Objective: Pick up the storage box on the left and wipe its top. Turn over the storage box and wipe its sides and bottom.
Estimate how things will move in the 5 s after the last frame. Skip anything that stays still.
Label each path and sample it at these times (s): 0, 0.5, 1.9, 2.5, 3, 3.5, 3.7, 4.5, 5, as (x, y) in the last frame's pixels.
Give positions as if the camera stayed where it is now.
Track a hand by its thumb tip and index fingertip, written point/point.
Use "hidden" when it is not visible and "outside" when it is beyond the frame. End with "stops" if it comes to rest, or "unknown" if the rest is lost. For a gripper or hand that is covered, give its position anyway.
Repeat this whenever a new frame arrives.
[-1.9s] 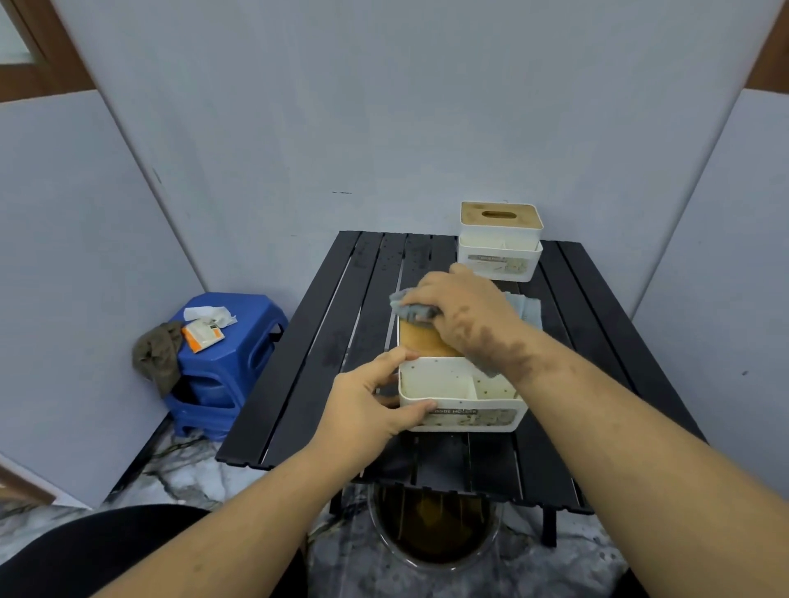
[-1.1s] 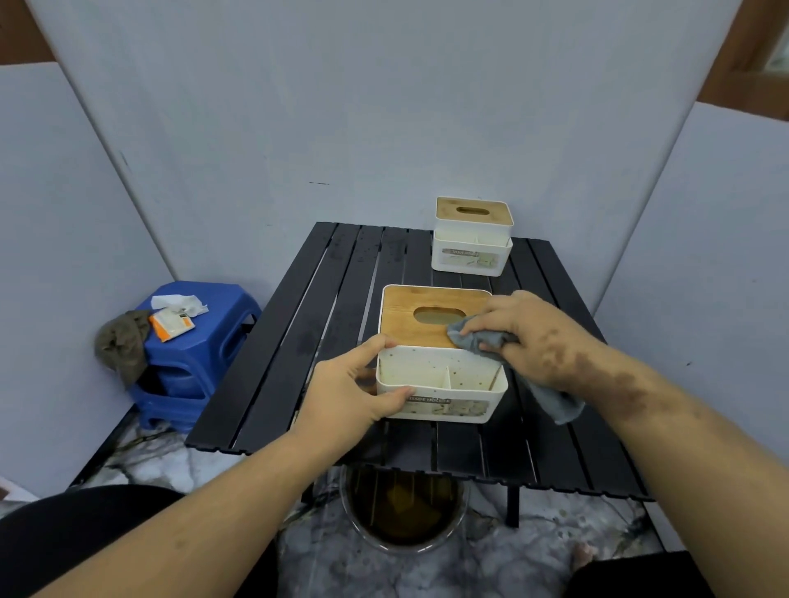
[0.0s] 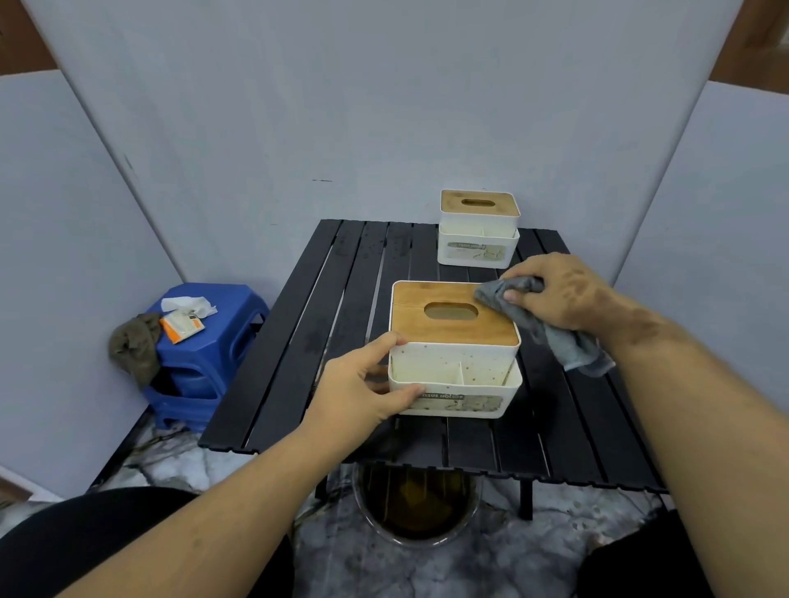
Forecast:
white storage box with wooden lid: (454, 351) (440, 351) (409, 318) (405, 338) (418, 330) stops
gray cleaning cloth: (546, 327) (564, 367) (504, 394) (493, 393) (486, 387) (483, 328) (470, 330) (493, 379) (496, 366)
left hand: (421, 389)/(415, 345) (395, 370)/(398, 324) (391, 298)/(337, 242) (387, 286)/(360, 252) (376, 355)/(370, 294) (379, 358)/(373, 302) (378, 355)/(373, 302) (389, 359)/(385, 302) (394, 360)/(392, 301)
right hand: (505, 294)/(497, 287) (520, 331)/(512, 325) (483, 333)/(473, 330) (467, 338)/(462, 318) (463, 348)/(453, 316) (472, 286)/(472, 260) (443, 286)/(431, 263) (470, 346)/(449, 329) (453, 340)/(464, 321)

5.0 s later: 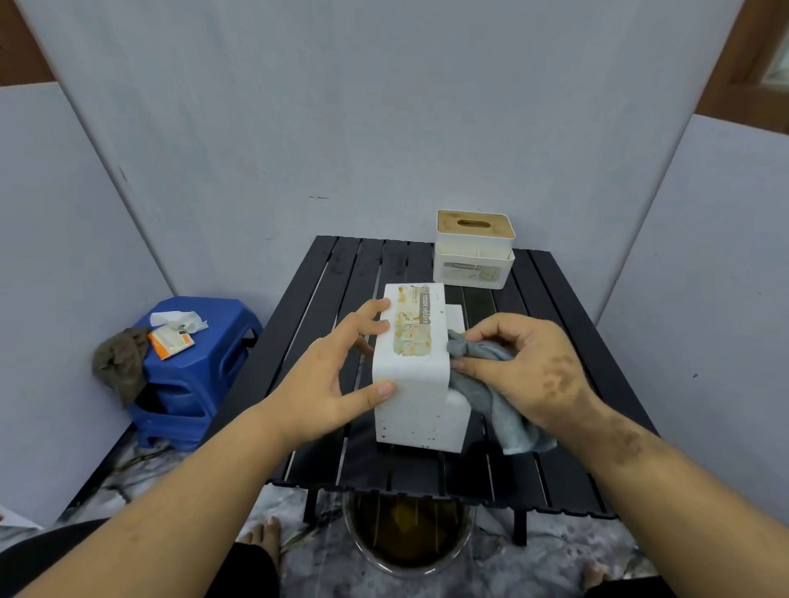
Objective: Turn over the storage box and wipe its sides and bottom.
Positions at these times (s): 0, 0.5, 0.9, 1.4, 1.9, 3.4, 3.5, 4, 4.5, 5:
gray cleaning cloth: (496, 395) (519, 398) (517, 396) (506, 399) (501, 404) (514, 350) (515, 341) (516, 335) (491, 338) (505, 337)
left hand: (393, 387)/(391, 326) (392, 385)/(389, 329) (398, 387)/(395, 330) (402, 388)/(396, 333) (407, 388)/(399, 327) (413, 383)/(411, 331) (414, 386)/(410, 330) (413, 386)/(409, 331) (412, 385)/(406, 330) (410, 386)/(405, 324)
right hand: (452, 367)/(463, 348) (487, 386)/(487, 363) (477, 383)/(482, 358) (470, 370)/(468, 346) (455, 383)/(462, 360) (473, 338)/(485, 309) (474, 327)/(486, 301) (478, 318)/(499, 288) (452, 320)/(469, 290) (472, 316)/(491, 283)

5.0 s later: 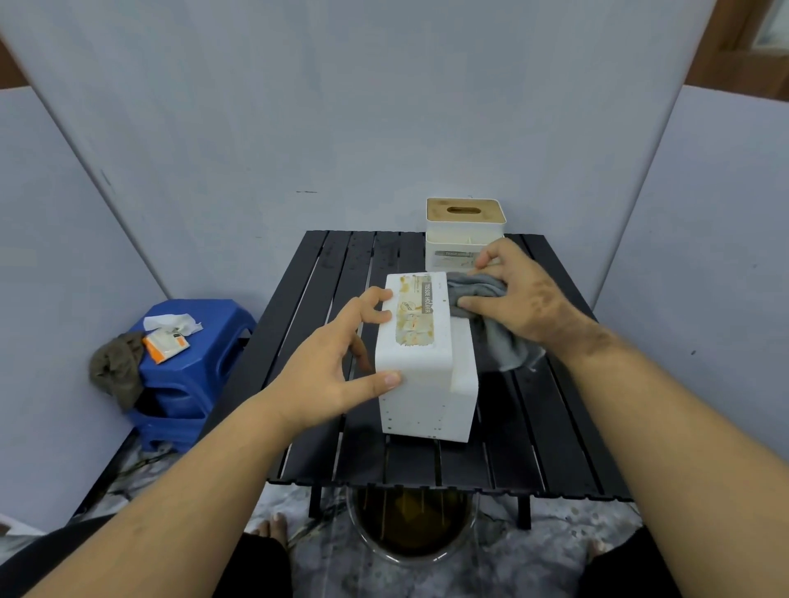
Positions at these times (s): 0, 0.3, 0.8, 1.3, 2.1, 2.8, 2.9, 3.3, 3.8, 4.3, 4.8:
white storage box with wooden lid: (424, 359) (424, 359) (424, 359) (424, 359) (424, 359) (424, 359) (424, 359) (446, 368) (424, 354) (420, 348) (421, 348)
gray cleaning cloth: (494, 323) (490, 331) (528, 327) (528, 354) (529, 363) (546, 386) (579, 380) (501, 348) (445, 295) (440, 274) (434, 267)
left hand: (398, 378)/(391, 315) (399, 377)/(390, 315) (399, 380)/(391, 320) (412, 379)/(402, 309) (418, 381)/(404, 311) (416, 379)/(404, 304) (416, 379)/(404, 305) (420, 379)/(413, 319) (416, 380)/(406, 314) (417, 380)/(404, 301) (422, 381)/(407, 300)
right hand: (460, 303)/(478, 269) (451, 318)/(469, 280) (507, 327)/(519, 283) (493, 346)/(514, 302) (486, 364)/(498, 318) (525, 400)/(523, 354) (551, 384)/(546, 343) (457, 325)/(448, 305) (426, 294)/(412, 290) (430, 265)/(414, 251) (430, 259)/(414, 253)

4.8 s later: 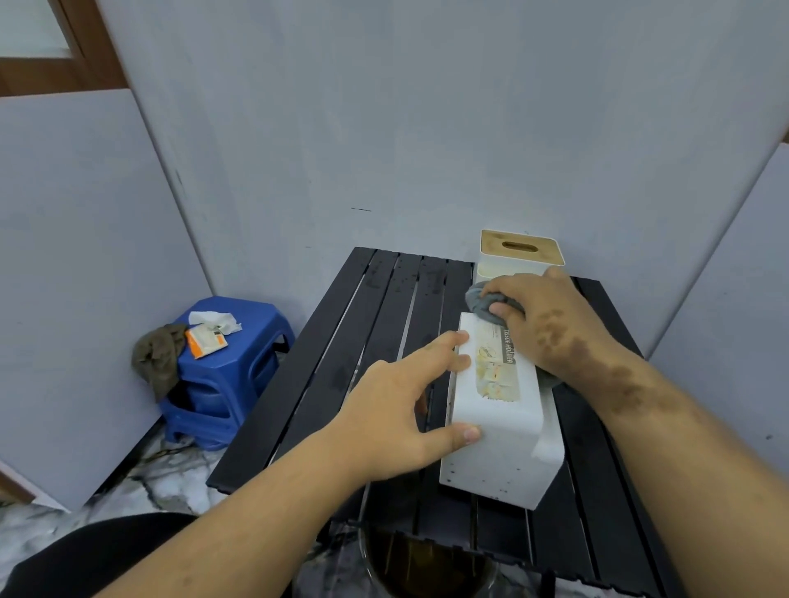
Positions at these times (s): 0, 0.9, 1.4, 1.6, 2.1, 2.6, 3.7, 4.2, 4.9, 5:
white storage box with wooden lid: (502, 412) (501, 412) (513, 411) (514, 412) (516, 415) stops
gray cleaning cloth: (496, 307) (588, 373) (544, 337) (538, 361) (546, 361) (568, 356) (532, 356) (521, 359) (622, 367) (602, 363)
left hand: (476, 433)/(466, 340) (470, 378)/(464, 331) (492, 371)/(487, 324) (496, 372)/(486, 322) (501, 374)/(495, 320) (498, 374)/(495, 319) (501, 374)/(494, 318) (501, 377)/(497, 322) (479, 366)/(489, 340) (489, 395)/(489, 371)
right hand: (493, 299)/(475, 290) (556, 342)/(536, 322) (532, 328)/(518, 309) (527, 366)/(501, 351) (533, 364)/(507, 360) (552, 349)/(530, 349) (521, 363)/(495, 359) (511, 366)/(483, 369) (593, 333)/(578, 298) (574, 335)/(566, 291)

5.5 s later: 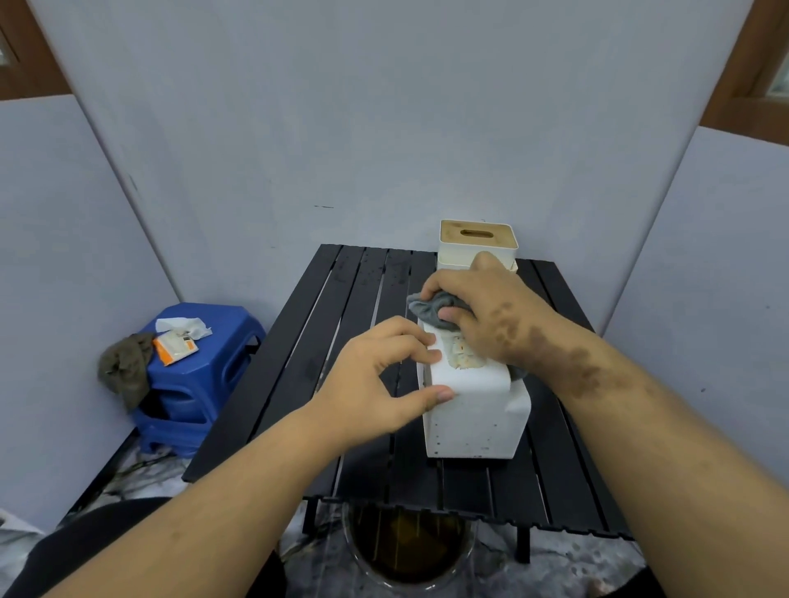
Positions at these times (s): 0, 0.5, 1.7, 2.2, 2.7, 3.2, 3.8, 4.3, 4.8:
white storage box with wooden lid: (472, 383) (475, 379) (468, 380) (471, 375) (487, 369) (488, 371) (470, 364) (458, 373) (450, 369)
gray cleaning cloth: (444, 312) (518, 318) (498, 407) (508, 413) (612, 394) (622, 390) (569, 366) (464, 319) (461, 310)
left hand: (449, 387)/(433, 363) (452, 385)/(435, 360) (444, 347)/(456, 333) (454, 350)/(465, 331) (488, 368)/(483, 323) (492, 394)/(537, 333) (451, 345)/(469, 291) (425, 373)/(417, 317) (437, 376)/(411, 324)
right hand: (441, 307)/(420, 297) (502, 294)/(483, 285) (515, 441)/(493, 434) (504, 443)/(482, 426) (575, 378)/(572, 350) (580, 362)/(575, 336) (543, 346)/(542, 317) (466, 333)/(442, 309) (466, 319)/(443, 302)

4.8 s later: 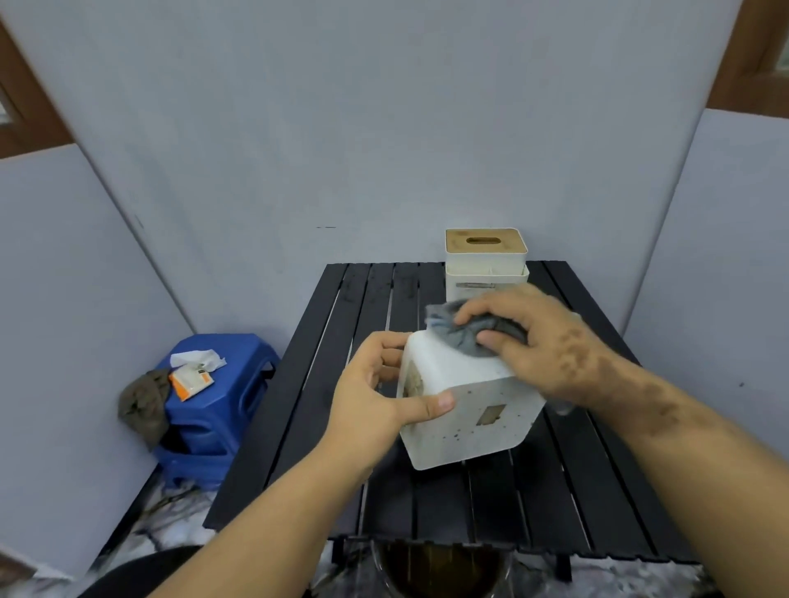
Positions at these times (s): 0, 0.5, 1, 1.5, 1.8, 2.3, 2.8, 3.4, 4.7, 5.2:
gray cleaning cloth: (475, 330) (503, 328) (524, 346) (532, 353) (515, 359) (530, 357) (544, 349) (476, 324) (507, 333) (534, 358)
left hand: (456, 405)/(424, 349) (461, 405)/(420, 331) (456, 406)/(414, 333) (462, 403)/(418, 332) (467, 406)/(426, 334) (466, 404)/(428, 337) (465, 400)/(428, 335) (462, 407)/(426, 340) (445, 420)/(410, 346) (445, 423)/(411, 346)
right hand: (481, 339)/(455, 324) (503, 330)/(480, 316) (515, 351)/(492, 333) (525, 359)/(503, 340) (507, 367)/(483, 348) (524, 366)/(499, 346) (528, 349)/(504, 329) (478, 323)/(452, 314) (501, 331)/(479, 319) (525, 367)/(499, 345)

